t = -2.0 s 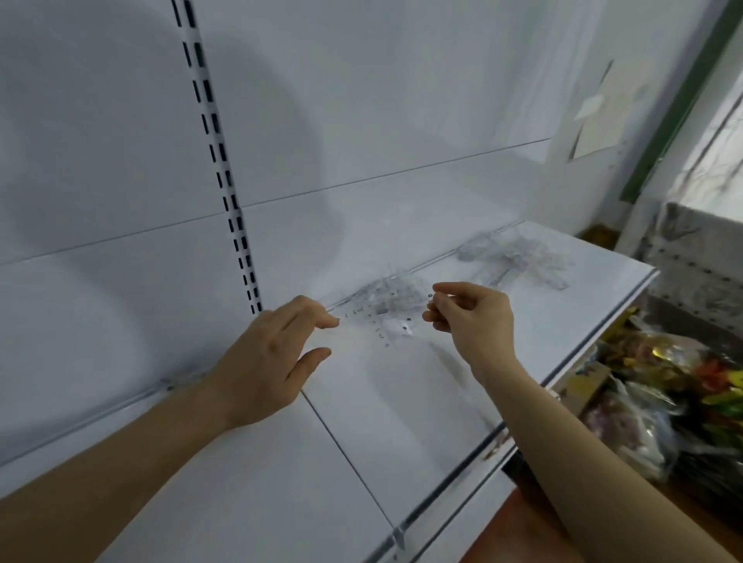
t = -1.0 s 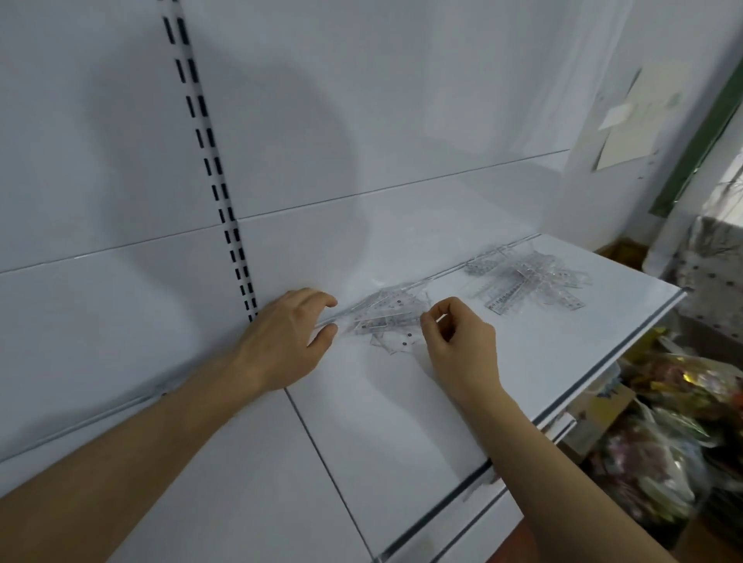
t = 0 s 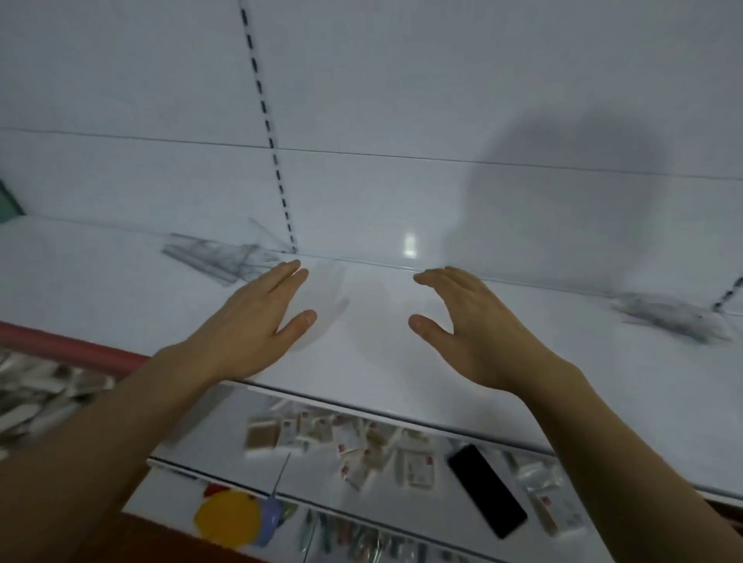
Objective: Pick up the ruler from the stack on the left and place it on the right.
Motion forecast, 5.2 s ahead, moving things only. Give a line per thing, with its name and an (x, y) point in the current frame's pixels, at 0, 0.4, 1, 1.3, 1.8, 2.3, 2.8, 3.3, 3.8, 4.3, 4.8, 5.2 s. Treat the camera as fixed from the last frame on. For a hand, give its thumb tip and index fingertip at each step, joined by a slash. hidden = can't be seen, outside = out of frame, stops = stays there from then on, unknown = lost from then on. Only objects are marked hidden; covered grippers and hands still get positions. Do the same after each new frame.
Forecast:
small clear triangle ruler: hidden hidden hidden hidden (177, 211) (173, 204) (251, 216) (470, 287) (599, 280) (650, 298) hidden hidden
small clear numbered triangle ruler: hidden hidden hidden hidden hidden (217, 247) (334, 235) (591, 291) (673, 308) (682, 303) (662, 302) hidden
left hand: (312, 313)/(303, 270) (147, 278)/(169, 248) (182, 238)/(206, 228) (181, 242)/(200, 226) (158, 213)/(170, 211) (152, 212)/(166, 202) (227, 231)/(253, 231) (441, 284)/(469, 292) (563, 282)/(583, 274) (620, 287)/(615, 280) (571, 324)/(568, 290) (391, 274)/(398, 254)
right hand: (414, 312)/(417, 269) (211, 279)/(226, 246) (211, 268)/(230, 254) (225, 227)/(223, 224) (201, 262)/(219, 245) (201, 250)/(213, 249) (368, 238)/(351, 241) (646, 301)/(630, 303) (721, 309)/(725, 318) (721, 293)/(710, 294) (703, 293)/(709, 304) (431, 277)/(441, 243)

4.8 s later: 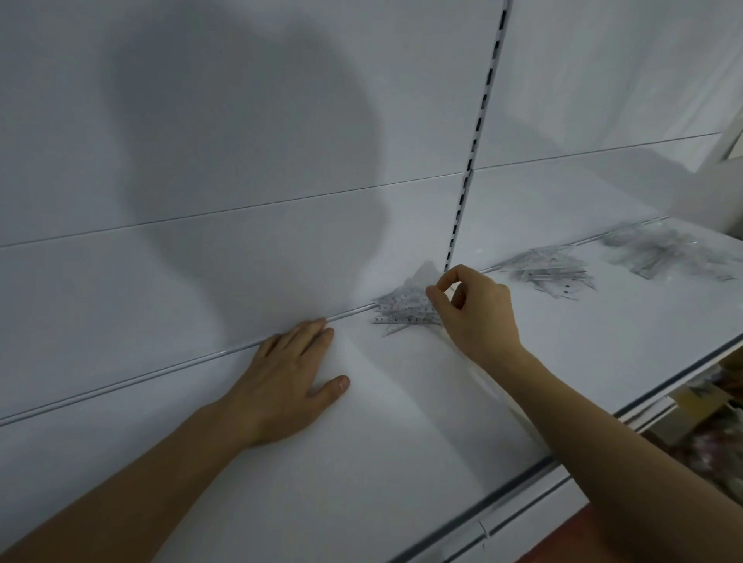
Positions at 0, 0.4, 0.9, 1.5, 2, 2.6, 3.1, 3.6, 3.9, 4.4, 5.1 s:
small clear triangle ruler: hidden hidden hidden hidden outside outside outside outside (252, 444) (345, 330) hidden
clear triangle set square: hidden hidden hidden hidden hidden outside outside (146, 421) (319, 370) (409, 303) (415, 298)
left hand: (342, 377)/(333, 323) (49, 453)/(83, 384) outside outside outside outside outside outside (165, 443)/(232, 419) (318, 343)/(327, 324) (355, 360)/(340, 332)
right hand: (432, 287)/(439, 296) (136, 415)/(143, 347) outside outside outside outside outside (219, 415)/(198, 412) (390, 367)/(380, 366) (448, 290)/(457, 292) (450, 293)/(445, 296)

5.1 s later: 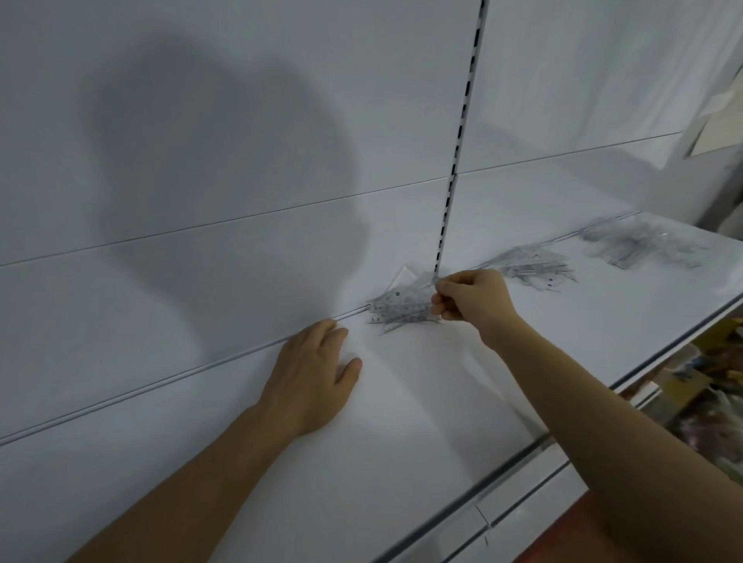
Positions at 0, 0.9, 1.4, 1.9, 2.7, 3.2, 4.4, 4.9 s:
left hand: (355, 358)/(339, 333) (86, 442)/(87, 386) outside outside outside outside unknown
right hand: (442, 291)/(437, 294) (199, 416)/(205, 341) outside outside outside outside outside outside

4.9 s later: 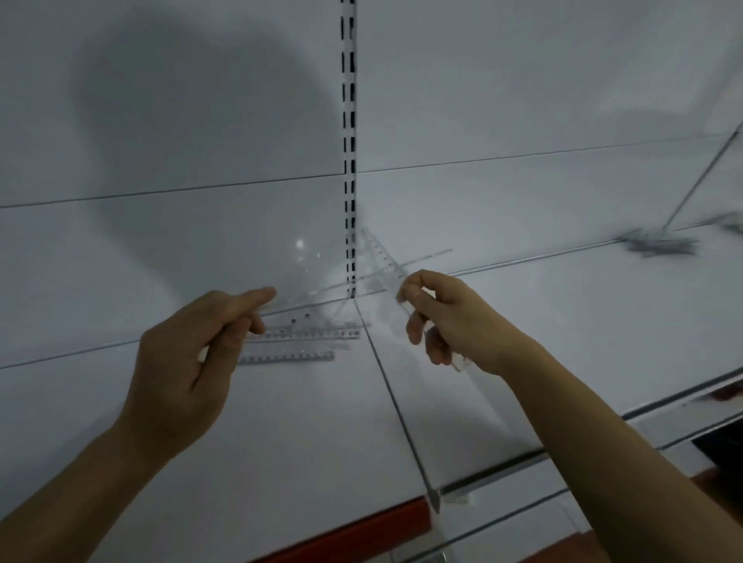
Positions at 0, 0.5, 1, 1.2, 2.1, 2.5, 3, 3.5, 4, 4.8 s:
clear stencil ruler: (348, 284) (724, 292) outside outside outside outside hidden hidden hidden hidden
clear straight ruler: (401, 284) outside outside outside outside outside hidden hidden hidden hidden
left hand: (238, 312)/(268, 291) (625, 294)/(633, 264) outside outside outside outside outside (734, 358)/(617, 329) (452, 458)/(373, 424) (210, 364)/(202, 321)
right hand: (411, 290)/(402, 306) outside outside outside outside outside outside outside/(684, 274) (514, 399)/(444, 348) (284, 354)/(282, 333)

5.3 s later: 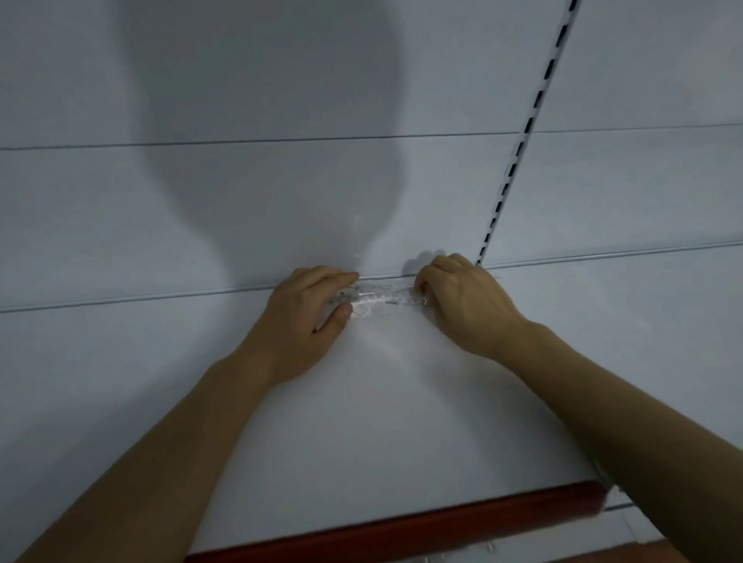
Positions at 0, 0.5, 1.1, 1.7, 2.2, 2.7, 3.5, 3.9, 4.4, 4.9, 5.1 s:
clear ruler with black numbers: (377, 300) (390, 289) (394, 238) (406, 237) (507, 315) outside outside outside outside outside outside
clear straight ruler: hidden hidden (382, 316) (402, 290) (631, 265) outside outside outside outside outside outside
left hand: (346, 304)/(353, 280) (345, 287)/(353, 292) (314, 272)/(329, 277) (322, 279)/(338, 282) (426, 323)/(441, 305) outside outside outside outside outside outside
right hand: (429, 295)/(426, 294) (431, 271)/(430, 263) (421, 320)/(424, 306) (433, 306)/(441, 307) (652, 306)/(639, 324) outside outside outside outside outside outside

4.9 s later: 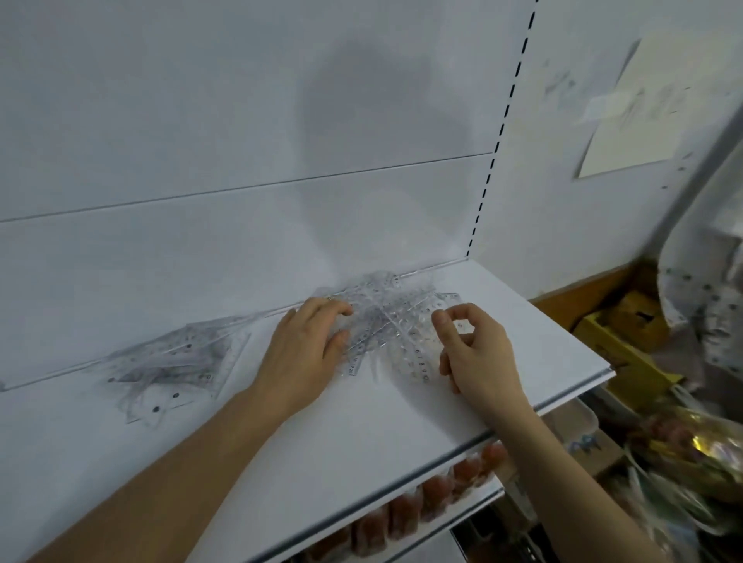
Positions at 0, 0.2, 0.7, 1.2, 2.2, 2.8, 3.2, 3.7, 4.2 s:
left hand: (343, 330)/(350, 315) (336, 325)/(342, 312) (256, 348)/(258, 313) outside unknown
right hand: (437, 309)/(438, 320) (440, 319)/(440, 323) (342, 338)/(347, 319) outside unknown

